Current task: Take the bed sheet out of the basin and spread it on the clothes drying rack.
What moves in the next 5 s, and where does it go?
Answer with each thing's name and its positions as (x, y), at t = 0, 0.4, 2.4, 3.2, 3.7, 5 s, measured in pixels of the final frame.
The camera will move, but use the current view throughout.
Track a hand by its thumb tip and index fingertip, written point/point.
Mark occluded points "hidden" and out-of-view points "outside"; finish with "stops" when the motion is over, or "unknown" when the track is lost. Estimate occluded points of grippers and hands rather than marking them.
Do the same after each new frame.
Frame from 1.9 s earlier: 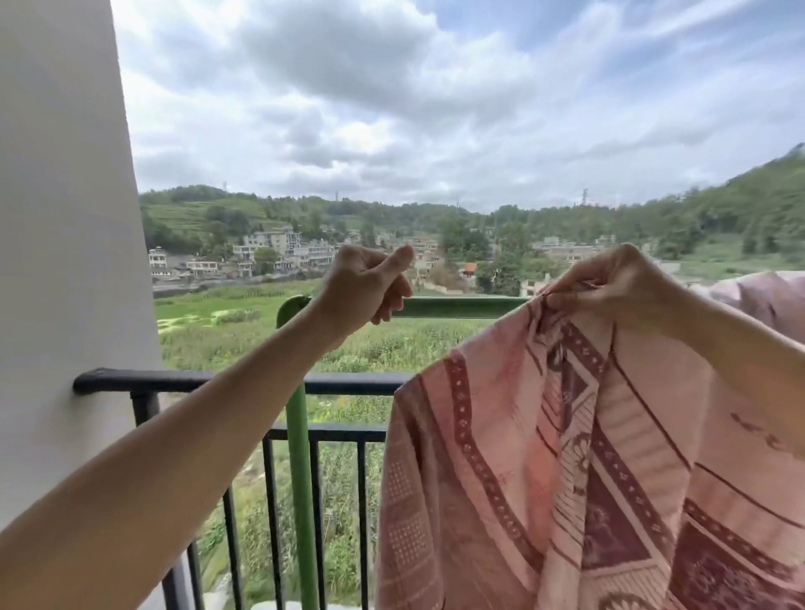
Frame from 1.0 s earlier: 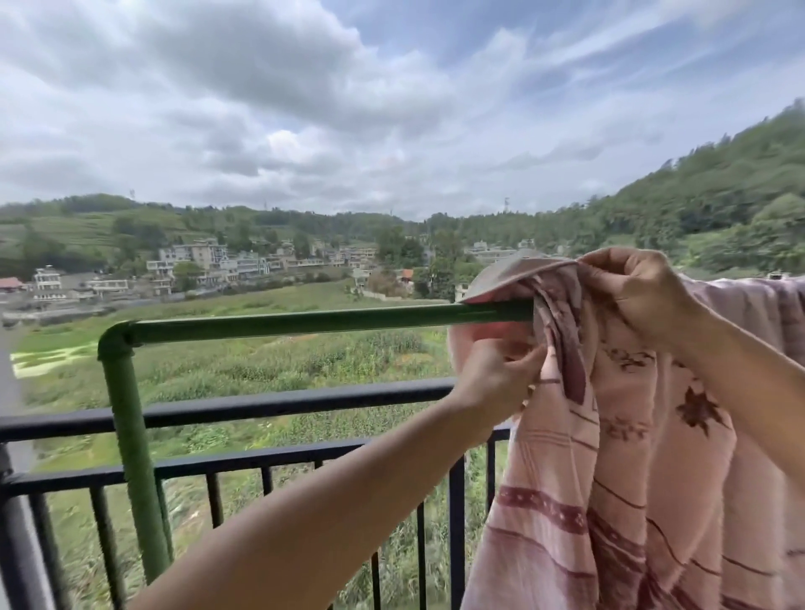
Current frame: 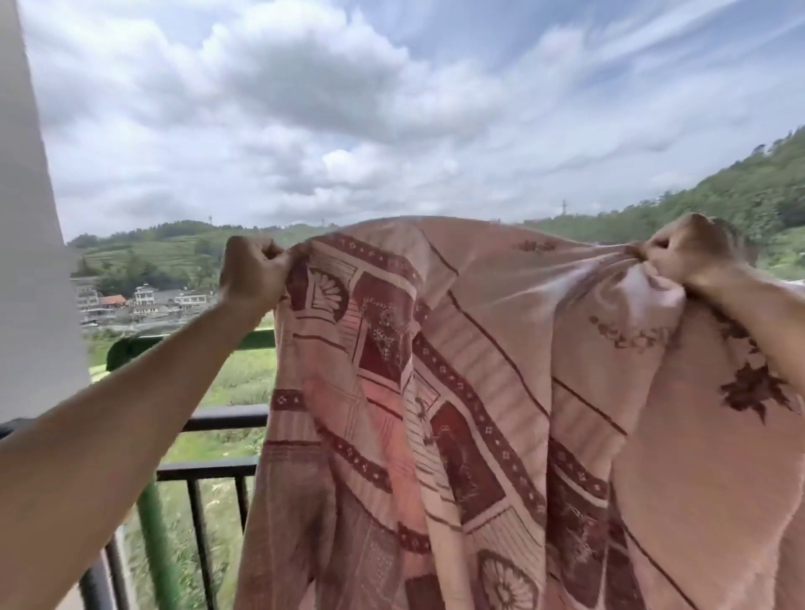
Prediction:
pink patterned bed sheet: (528, 415) (463, 437) (359, 434) (343, 443) (333, 439) (340, 445)
left hand: (313, 241)/(293, 267) (291, 214)/(281, 237) (225, 269)/(226, 280) (203, 284)/(199, 297) (169, 290)/(169, 293) (136, 350)/(126, 322)
right hand: (627, 248)/(650, 268) (415, 301)/(423, 309) (333, 242)/(355, 244) (324, 254)/(336, 236) (345, 194)/(358, 219) (325, 274)/(339, 268)

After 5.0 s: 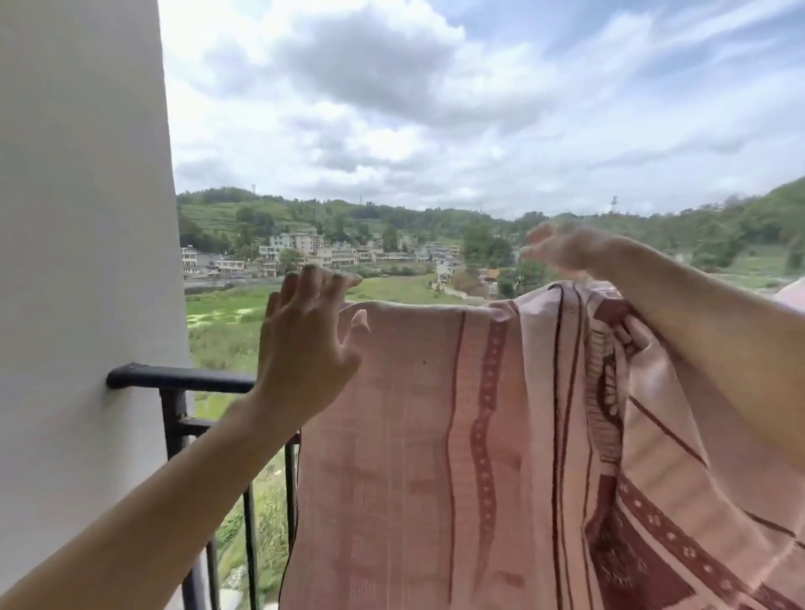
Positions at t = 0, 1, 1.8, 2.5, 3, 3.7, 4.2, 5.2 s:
pink patterned bed sheet: (566, 447) (612, 459) (572, 466) (629, 499) (771, 504) (675, 494) (573, 526) (523, 574)
left hand: (360, 317)/(349, 286) (411, 400)/(401, 375) (515, 335)/(533, 323) (525, 430)/(520, 394) (739, 338)/(688, 306) (560, 373)/(545, 347) (302, 447)/(299, 471) (279, 468)/(267, 492)
right hand: (519, 254)/(524, 249) (606, 274)/(624, 272) outside (633, 294)/(638, 288) outside (690, 282)/(697, 281) (497, 267)/(509, 301) (374, 396)/(376, 396)

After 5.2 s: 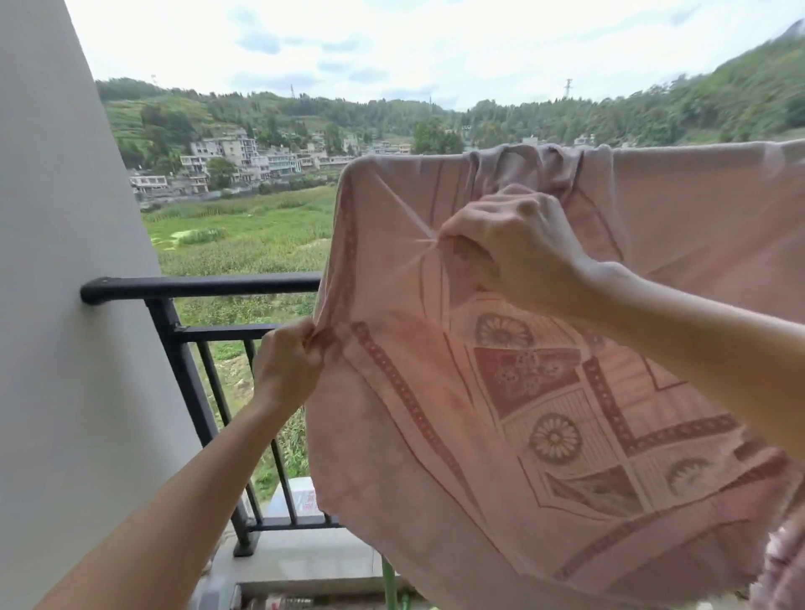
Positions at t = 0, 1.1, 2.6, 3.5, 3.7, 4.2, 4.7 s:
pink patterned bed sheet: (579, 365) (574, 333) (651, 337) (794, 353) (800, 337) (779, 316) outside
left hand: (329, 332)/(325, 352) (337, 222)/(345, 268) (512, 158)/(482, 172) (770, 128)/(743, 112) (778, 149)/(720, 160) (754, 154)/(702, 148) outside
right hand: (447, 233)/(443, 238) (637, 155)/(663, 148) outside outside outside outside outside

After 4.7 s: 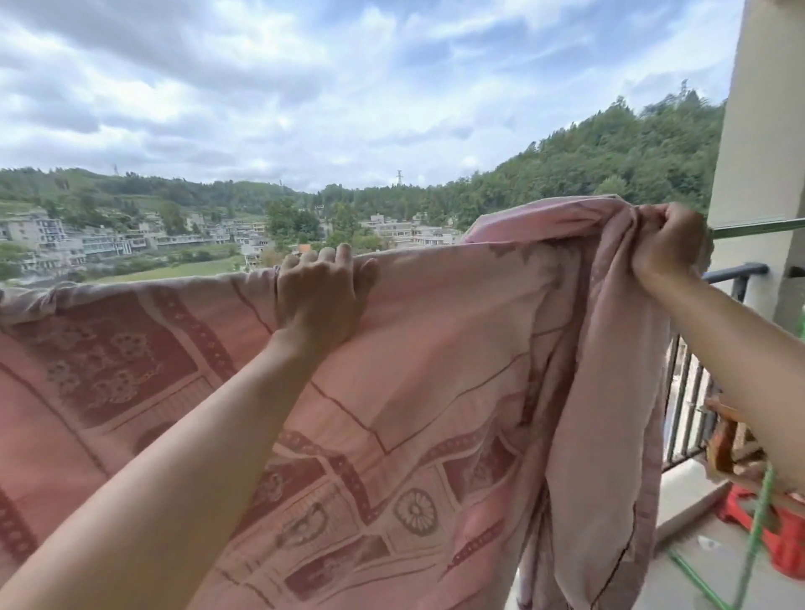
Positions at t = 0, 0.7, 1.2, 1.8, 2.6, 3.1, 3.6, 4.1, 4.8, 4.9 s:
pink patterned bed sheet: (365, 409) (477, 396) (507, 382) (505, 364) (498, 361) (494, 344) (535, 336) (603, 337) (606, 326) (606, 329)
left hand: (369, 265)/(337, 267) (376, 255)/(343, 285) (390, 247)/(356, 262) (493, 263)/(467, 262) (503, 264)/(477, 256) (487, 232)/(450, 267) (592, 234)/(560, 242) (599, 230)/(564, 252) (590, 229)/(561, 258) (587, 228)/(563, 258)
right hand: (648, 205)/(646, 217) (552, 226)/(555, 240) (678, 216)/(670, 236) (680, 193)/(672, 200) (529, 187)/(523, 196) (530, 199)/(532, 207) (624, 234)/(640, 244) (691, 196)/(703, 211) (620, 192)/(614, 196) (619, 223)/(613, 226)

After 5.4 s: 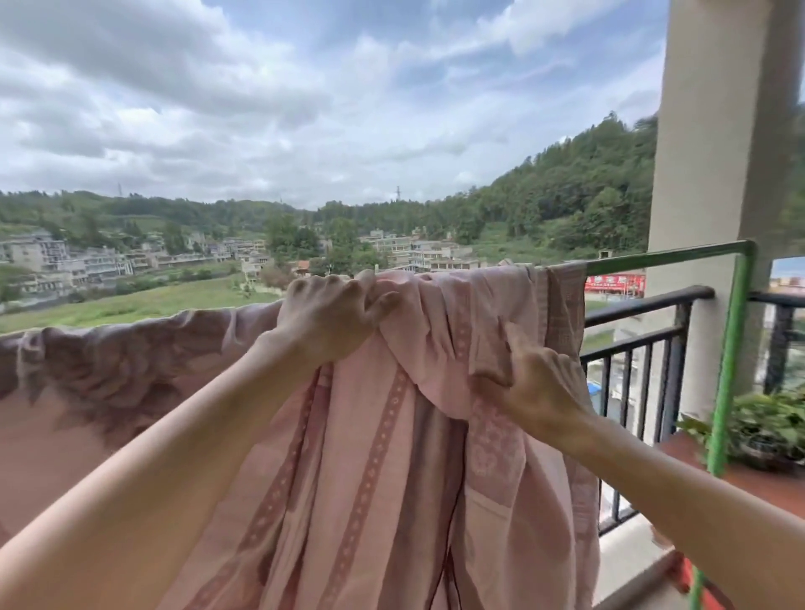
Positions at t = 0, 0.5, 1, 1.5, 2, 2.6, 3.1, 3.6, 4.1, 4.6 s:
pink patterned bed sheet: (333, 440) (347, 418) (349, 412) (398, 405) (416, 418) (402, 449) (398, 473) (359, 481) (381, 464) (421, 451)
left hand: (400, 290)/(373, 284) (382, 290)/(368, 267) (393, 288)/(366, 293) (399, 288)/(371, 294) (422, 285)/(429, 282) (417, 255)/(391, 233) (402, 300)/(371, 294) (395, 317)/(374, 284) (382, 311)/(353, 286) (533, 301)/(504, 268)
right hand: (470, 370)/(495, 336) (438, 216)/(434, 209) (553, 291)/(559, 298) (563, 200)/(546, 200) (492, 263)/(497, 266) (508, 246)/(507, 258) (635, 475)/(618, 460) (501, 270)/(498, 255) (742, 201)/(729, 232) (582, 460)/(577, 461)

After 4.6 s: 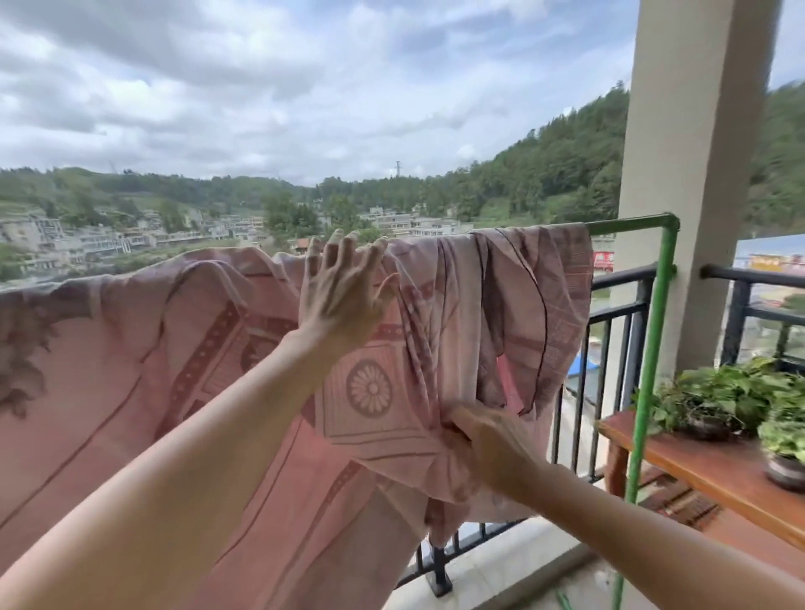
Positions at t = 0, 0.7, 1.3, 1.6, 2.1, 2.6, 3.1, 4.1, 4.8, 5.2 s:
pink patterned bed sheet: (277, 415) (358, 370) (366, 363) (380, 367) (351, 382) (419, 358) (483, 361) (534, 363) (486, 347) (479, 345)
left hand: (395, 274)/(376, 241) (396, 272)/(382, 242) (400, 261)/(373, 234) (392, 263)/(373, 248) (392, 258)/(381, 252) (469, 230)/(444, 220) (497, 246)/(491, 232) (587, 292)/(584, 294) (557, 239)/(536, 225) (544, 237)/(539, 238)
right hand: (438, 423)/(444, 426) (495, 183)/(488, 183) (507, 186)/(516, 210) (725, 123)/(711, 168) (519, 244)/(533, 213) (616, 214)/(605, 210) (607, 306)/(596, 306) (642, 217)/(639, 213) (689, 297)/(686, 309) (674, 210)/(680, 217)

